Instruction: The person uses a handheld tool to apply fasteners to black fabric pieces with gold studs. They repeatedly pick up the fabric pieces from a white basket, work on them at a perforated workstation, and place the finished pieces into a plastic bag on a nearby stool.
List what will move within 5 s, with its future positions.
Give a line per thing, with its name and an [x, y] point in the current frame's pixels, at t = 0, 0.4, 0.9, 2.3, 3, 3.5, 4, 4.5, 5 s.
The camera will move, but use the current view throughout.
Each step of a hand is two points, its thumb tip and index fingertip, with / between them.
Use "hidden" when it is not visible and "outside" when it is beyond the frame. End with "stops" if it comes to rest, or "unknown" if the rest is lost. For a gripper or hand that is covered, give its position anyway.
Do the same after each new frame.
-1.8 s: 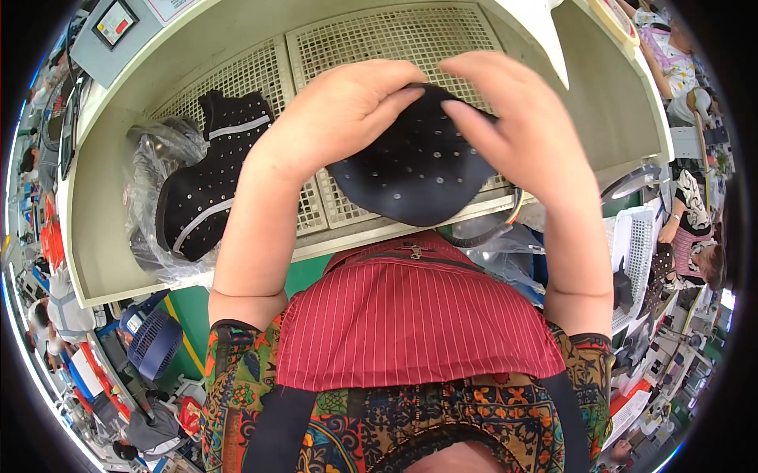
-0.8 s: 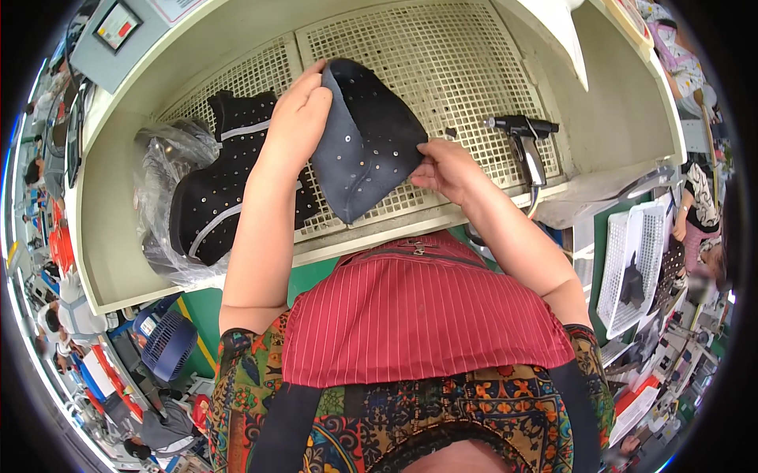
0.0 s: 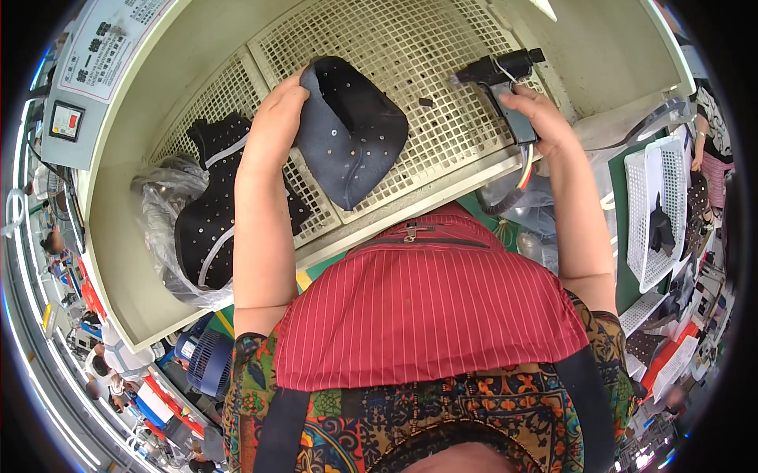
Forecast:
black studded boot upper with brown outside: [351, 132] [347, 131] [353, 131] [339, 140] [553, 304] [636, 386] [642, 393] [637, 358] [645, 372]
black handheld spray gun: [502, 80] [416, 73] [421, 77] [488, 99] [502, 96] stops
left hand: [303, 90]/[320, 74] [302, 83]/[319, 72] [312, 80]/[330, 78] [278, 127]/[287, 119] [568, 275]/[576, 268] [609, 287]/[631, 271] [586, 275]/[602, 266] [583, 283]/[599, 271] [588, 289]/[603, 278]
right hand: [503, 95]/[498, 91] [422, 109]/[423, 79] [430, 108]/[437, 77] [491, 131]/[490, 119] [571, 277]/[583, 260] [630, 420]/[636, 414] [642, 416]/[640, 416] [637, 373]/[631, 377] [640, 387]/[641, 382]

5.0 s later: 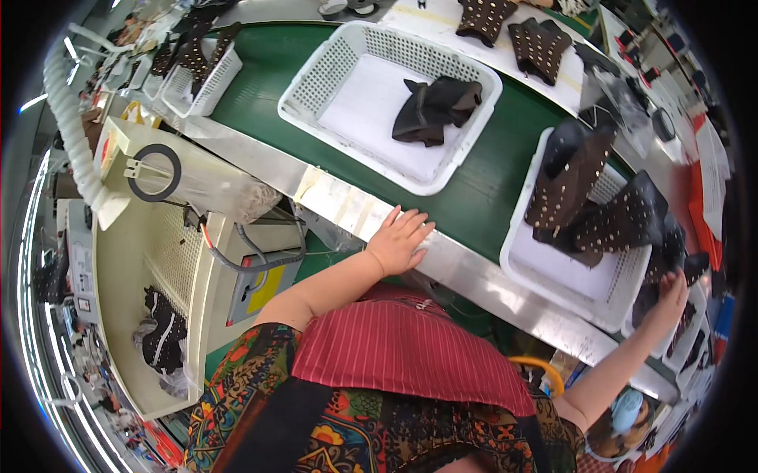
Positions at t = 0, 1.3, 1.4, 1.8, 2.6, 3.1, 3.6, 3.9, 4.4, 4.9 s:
black handheld spray gun: [189, 216] [189, 216] [189, 216] [189, 216] [189, 216] [189, 216] [189, 216] [189, 216] [212, 194] [137, 234]
black studded boot upper with grey stripes: [163, 331] [163, 331] [163, 331] [163, 331] [168, 320] [151, 313] [177, 273] [176, 269] [172, 275] [165, 279]
left hand: [422, 252]/[432, 225] [296, 280]/[292, 279] [313, 293]/[309, 289] [271, 306]/[266, 305] [151, 294]/[150, 293] [128, 311]/[128, 311] [162, 228]/[162, 229] [168, 225]/[158, 218] [167, 284]/[158, 275] [170, 317]/[155, 318]
right hand: [677, 277]/[677, 268] [337, 330]/[341, 325] [352, 352]/[355, 346] [363, 344]/[364, 350] [183, 304]/[183, 299] [179, 319]/[182, 315] [194, 267]/[188, 251] [196, 259]/[186, 238] [213, 202]/[227, 196] [144, 243]/[146, 236]

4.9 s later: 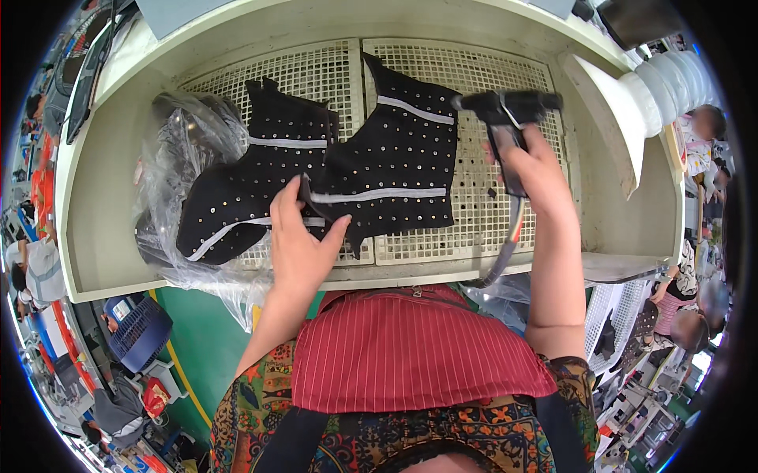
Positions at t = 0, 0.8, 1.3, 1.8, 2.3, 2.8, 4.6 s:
black handheld spray gun: [509, 116] [513, 113] [518, 135] [517, 214] [498, 234] [429, 234] [545, 215]
black studded boot upper with grey stripes: [393, 160] [393, 159] [398, 163] [397, 174] [382, 184] [377, 181] [496, 257]
left hand: [338, 221]/[294, 178] [348, 229]/[346, 224] [349, 233]/[345, 223] [345, 217]/[333, 221] [328, 204]/[321, 200] [328, 204]/[321, 200] [428, 201]/[422, 189]
right hand: [504, 147]/[498, 127] [503, 143]/[514, 122] [511, 166]/[521, 146] [512, 247]/[519, 224] [496, 270]/[495, 244] [438, 266]/[436, 233] [483, 222]/[481, 201]

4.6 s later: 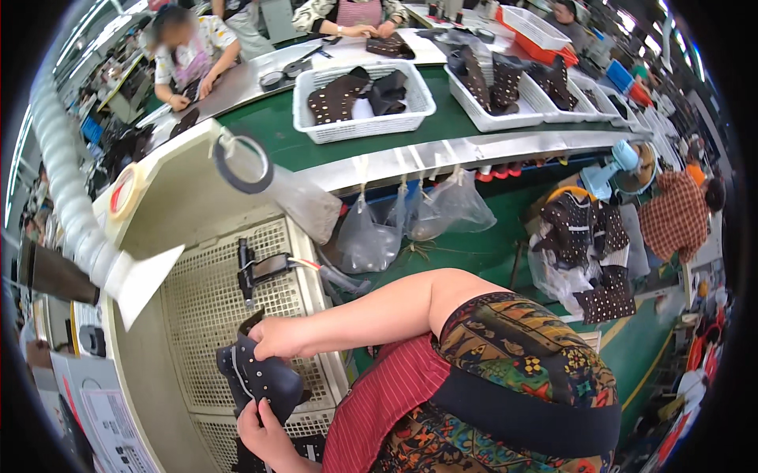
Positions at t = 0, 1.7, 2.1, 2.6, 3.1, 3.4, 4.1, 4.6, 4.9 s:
black studded boot upper with grey stripes: [261, 376] [635, 276] [649, 274] [606, 307] [600, 310] [600, 313] [624, 290] hidden hidden
left hand: [258, 402]/[254, 403] [442, 238]/[442, 231] [502, 266]/[503, 261] [510, 290]/[509, 286] [496, 303]/[495, 298] [487, 305]/[487, 300] [440, 286]/[429, 298] [277, 416]/[256, 419] [282, 432]/[265, 448]
right hand: [260, 360]/[250, 359] [647, 290]/[644, 276] [660, 294]/[663, 282] [602, 339]/[602, 335] [599, 344]/[596, 344] [605, 352]/[598, 353] [584, 249]/[579, 254] [450, 274]/[442, 269] [359, 315]/[349, 309]

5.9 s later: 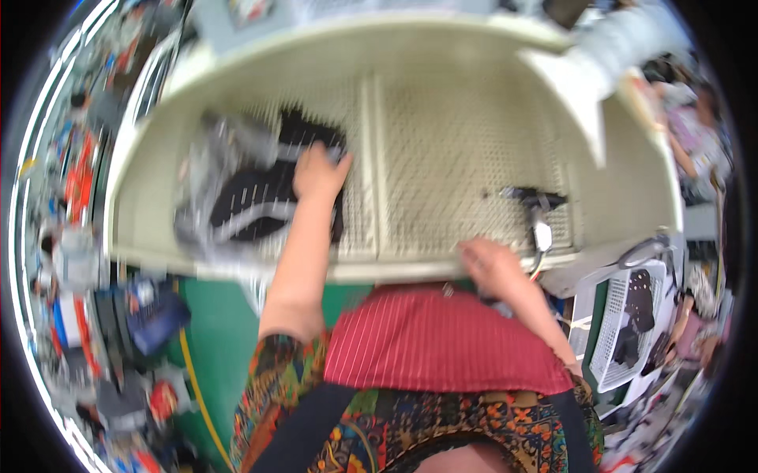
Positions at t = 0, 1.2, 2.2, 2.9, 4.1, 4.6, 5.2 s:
black handheld spray gun: [535, 203] [535, 203] [535, 203] [534, 206] [457, 98] [514, 130] [513, 204]
black studded boot upper with grey stripes: [278, 183] [300, 181] [402, 187] [410, 183] [420, 185] stops
left hand: [348, 158]/[321, 153] [289, 157]/[290, 144] [446, 110]/[438, 107] [406, 98]/[393, 92] [370, 216]/[356, 192] [372, 216]/[366, 187] [369, 206]/[369, 188]
right hand: [466, 258]/[461, 248] [333, 217]/[335, 192] [458, 222]/[458, 213] [536, 223]/[537, 225] [451, 120]/[461, 105] [506, 152]/[516, 141] [508, 233]/[521, 215]

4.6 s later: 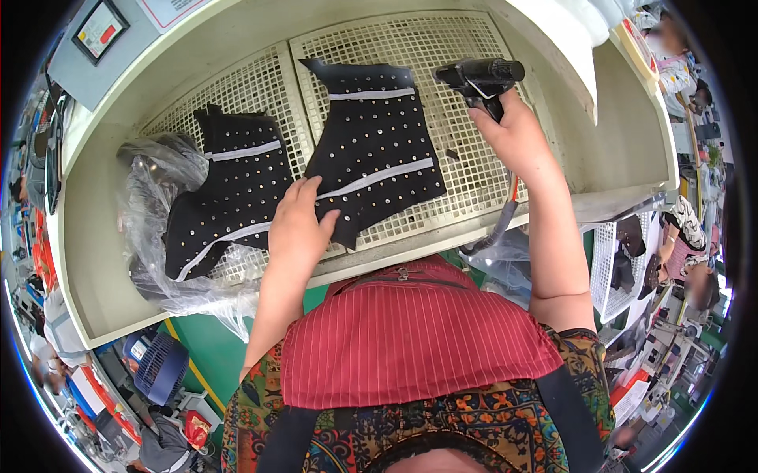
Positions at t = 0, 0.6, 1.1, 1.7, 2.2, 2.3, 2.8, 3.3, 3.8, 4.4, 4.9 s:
black handheld spray gun: [481, 80] [493, 174] [485, 223] [466, 217] [517, 159] [518, 155] [521, 160] [521, 160] [521, 160] hidden hidden
black studded boot upper with grey stripes: [373, 151] [373, 151] [373, 151] [373, 151] [379, 149] [373, 146] [395, 166] [469, 253] [510, 341] [467, 429] outside
left hand: [330, 211]/[315, 181] [324, 202]/[319, 181] [322, 190]/[320, 172] [324, 194]/[322, 174] [335, 194]/[335, 178] [338, 188]/[339, 174] [362, 176]/[366, 157] [456, 297]/[473, 291] [509, 374]/[520, 368] [503, 381]/[506, 381] [506, 372]/[508, 372]
right hand: [475, 109]/[484, 93] [492, 208]/[504, 183] [484, 255]/[493, 227] [469, 250]/[476, 230] [511, 173]/[507, 172] [513, 166]/[508, 166] [465, 237]/[402, 238] [529, 315]/[511, 299] [528, 397]/[539, 385] [468, 462]/[482, 459] outside

